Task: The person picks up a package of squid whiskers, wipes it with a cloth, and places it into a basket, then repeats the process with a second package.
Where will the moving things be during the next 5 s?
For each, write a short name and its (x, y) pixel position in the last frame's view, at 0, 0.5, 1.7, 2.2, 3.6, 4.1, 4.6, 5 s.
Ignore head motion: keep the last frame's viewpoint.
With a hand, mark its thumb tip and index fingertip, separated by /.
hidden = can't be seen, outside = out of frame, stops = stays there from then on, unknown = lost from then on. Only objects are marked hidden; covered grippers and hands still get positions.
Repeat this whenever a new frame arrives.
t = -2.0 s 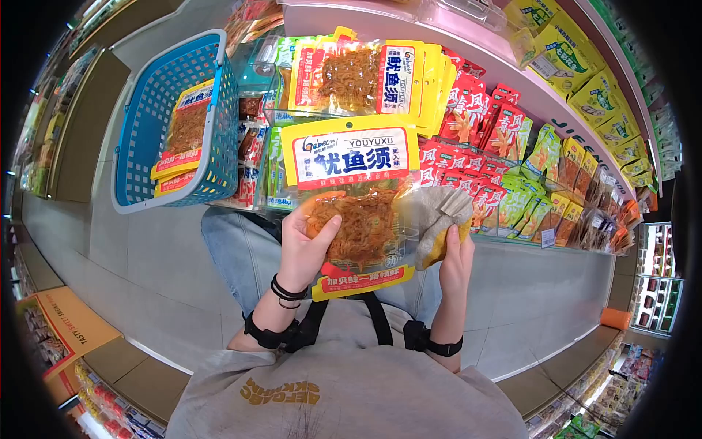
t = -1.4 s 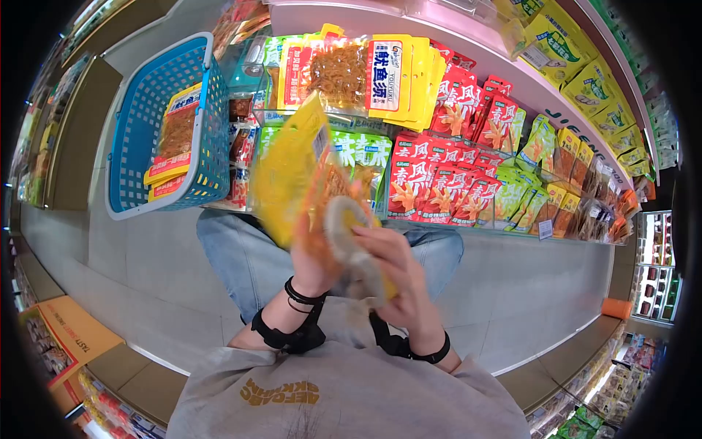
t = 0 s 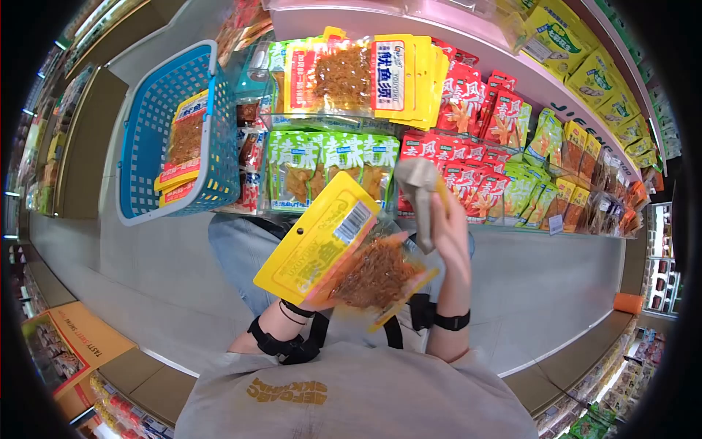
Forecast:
yellow squid whisker package: (346, 252) (73, 209) (183, 135) stops
yellow squid whisker package: (349, 77) (349, 77) (354, 75) outside (366, 178) (380, 210) (382, 254) (345, 202)
yellow and gray cleaning cloth: (422, 198) (443, 209) (470, 230) (471, 216) (382, 210) (493, 205) (426, 199) (433, 219)
left hand: (338, 260)/(360, 233) (25, 229)/(46, 179) (354, 76)/(356, 35) (210, 26)/(202, 4) (338, 217)/(367, 197) (346, 213)/(372, 200) (367, 251)/(388, 239) (277, 193)/(299, 168)
right hand: (433, 195)/(426, 187) (455, 206)/(451, 197) (488, 235)/(480, 223) (490, 223)/(484, 208) (360, 249)/(350, 207) (520, 224)/(512, 201) (433, 213)/(434, 187) (452, 219)/(435, 206)

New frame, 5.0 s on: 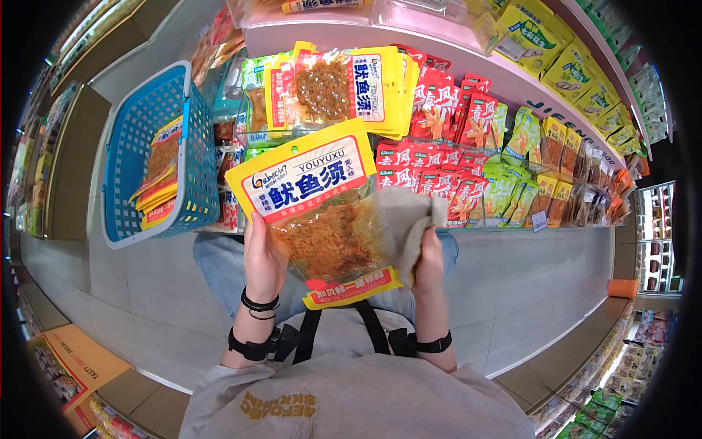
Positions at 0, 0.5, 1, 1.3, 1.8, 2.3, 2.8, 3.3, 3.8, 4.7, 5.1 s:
yellow squid whisker package: (318, 217) (330, 184) (284, 205) (296, 216) (310, 188) (339, 232) (329, 273) (331, 263) (340, 254) (132, 203) (114, 143)
yellow and gray cleaning cloth: (408, 228) (378, 234) (351, 231) (413, 209) (340, 238) (415, 209) (376, 230) (396, 222) (403, 213) (413, 217) (415, 220)
left hand: (250, 214)/(271, 188) (265, 211)/(263, 184) (272, 224)/(315, 193) (275, 216)/(326, 196) (297, 237)/(327, 213) (300, 240)/(352, 224) (321, 246)/(345, 225) (323, 249)/(361, 238) (322, 253)/(365, 243) (81, 236)/(79, 212) (111, 126)/(98, 109)
right hand: (427, 227)/(410, 214) (376, 254)/(380, 227) (337, 254)/(332, 211) (417, 223)/(407, 209) (324, 278)/(309, 239) (418, 221)/(428, 187) (351, 258)/(356, 222) (384, 241)/(392, 207) (410, 226)/(414, 209) (433, 215)/(421, 221) (441, 214)/(429, 212)

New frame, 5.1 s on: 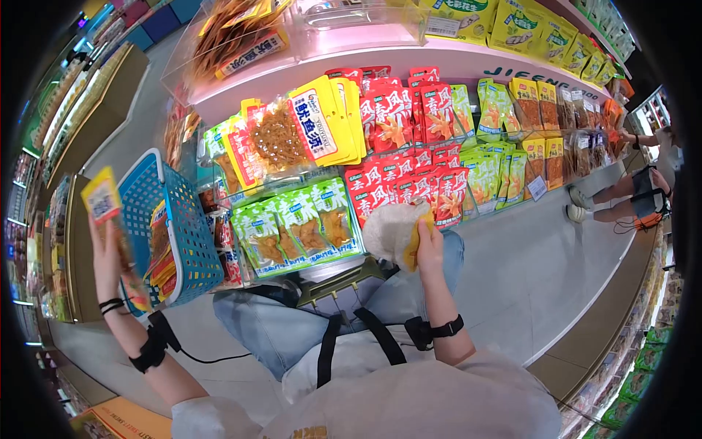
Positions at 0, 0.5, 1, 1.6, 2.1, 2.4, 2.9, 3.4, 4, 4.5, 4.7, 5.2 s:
yellow squid whisker package: (115, 236) (156, 237) stops
yellow squid whisker package: (283, 134) (283, 134) (286, 134) (233, 117) (276, 230) (282, 233) (295, 250) (308, 232) (347, 274) (379, 340) (367, 341) (369, 299)
yellow and gray cleaning cloth: (398, 234) (403, 232) (421, 241) (433, 231) (335, 253) (319, 259) (425, 219) (311, 273) (395, 238) (340, 265) (351, 266) (380, 242)
left hand: (107, 225)/(92, 212) (243, 187)/(227, 152) (278, 141)/(276, 97) (223, 124)/(218, 122) (268, 256)/(281, 232) (281, 267)/(300, 249) (254, 267)/(276, 243) (279, 278)/(300, 256) (311, 286)/(334, 270) (356, 306)/(357, 282) (353, 319)/(359, 301) (349, 336)/(355, 318)
right hand: (421, 220)/(411, 222) (429, 221)/(418, 219) (448, 229)/(434, 229) (462, 222)/(448, 219) (346, 299)/(335, 258) (328, 297)/(307, 261) (439, 231)/(431, 216) (312, 301)/(288, 278) (391, 235)/(386, 223) (348, 285)/(342, 245) (348, 285)/(346, 244) (393, 248)/(386, 230)

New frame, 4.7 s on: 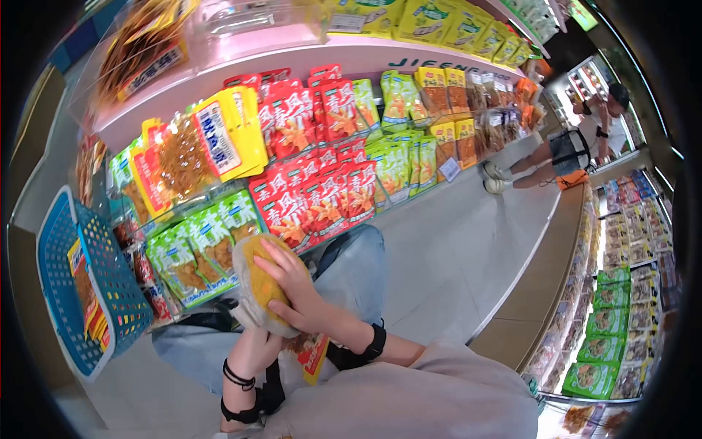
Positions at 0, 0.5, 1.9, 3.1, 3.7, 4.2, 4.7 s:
yellow squid whisker package: (307, 351) (293, 311) (194, 276) (202, 287) (67, 361) (83, 279) (83, 279)
yellow and gray cleaning cloth: (269, 282) (295, 250) (240, 291) (323, 239) (344, 254) (399, 254) (411, 248)
blue plastic basket: (90, 283) (90, 283) (90, 283) (90, 283) (90, 283) (78, 297) (79, 300)
left hand: (286, 334)/(288, 314) (286, 353)/(286, 334) (183, 343)/(207, 290) (209, 336)/(203, 300) unknown
right hand: (270, 302)/(259, 260) (309, 254)/(299, 237) (246, 328)/(226, 291) (344, 254)/(318, 248) (362, 247)/(347, 245) (433, 248)/(415, 237) (455, 245)/(436, 224)

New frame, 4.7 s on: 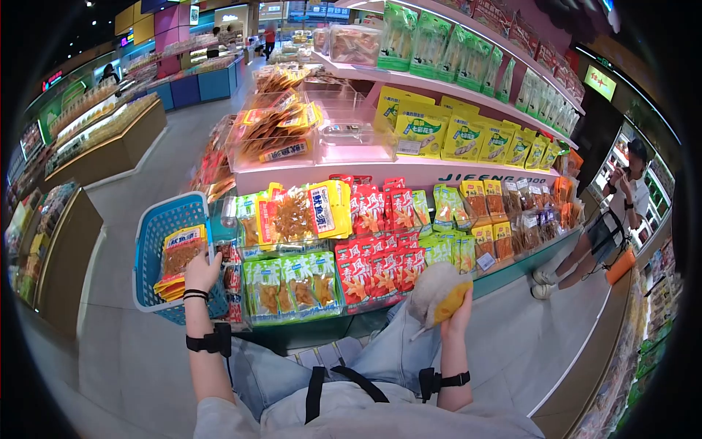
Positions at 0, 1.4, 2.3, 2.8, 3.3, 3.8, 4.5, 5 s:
yellow and gray cleaning cloth: (440, 293) hidden (442, 297) (457, 301) (450, 294) (445, 290) (407, 265) (439, 276)
small purple and green stool: (326, 354) (326, 354) (326, 354) (326, 354) (326, 354) (350, 338) (331, 354) (335, 358)

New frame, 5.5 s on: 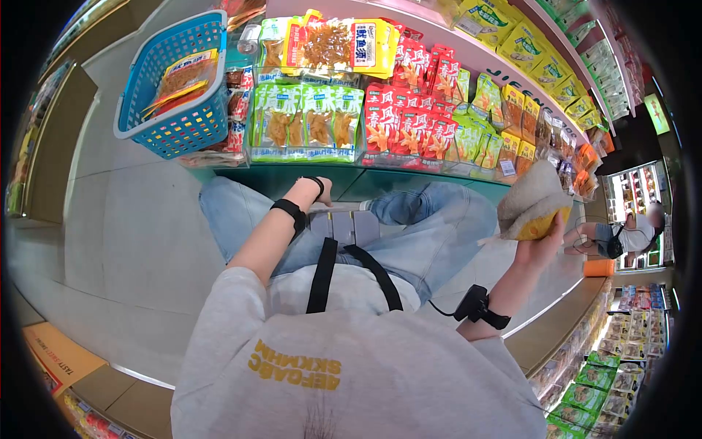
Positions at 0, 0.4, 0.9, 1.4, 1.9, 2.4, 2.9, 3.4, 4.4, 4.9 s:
yellow and gray cleaning cloth: (534, 204) (512, 179) (485, 152) (489, 177) (541, 219) (536, 237) (517, 208) (505, 188) (372, 64) hidden
small purple and green stool: (342, 226) (350, 228) (320, 208) (327, 225) (355, 234) (343, 236) (343, 236) (343, 236) hidden hidden
left hand: (330, 207)/(324, 192) (337, 229)/(339, 208) (343, 236)/(362, 213) (345, 242)/(358, 224) (365, 206)/(359, 193) (383, 208)/(378, 194) (348, 142)/(338, 134) (346, 139)/(335, 141) (51, 276)/(38, 235) unknown

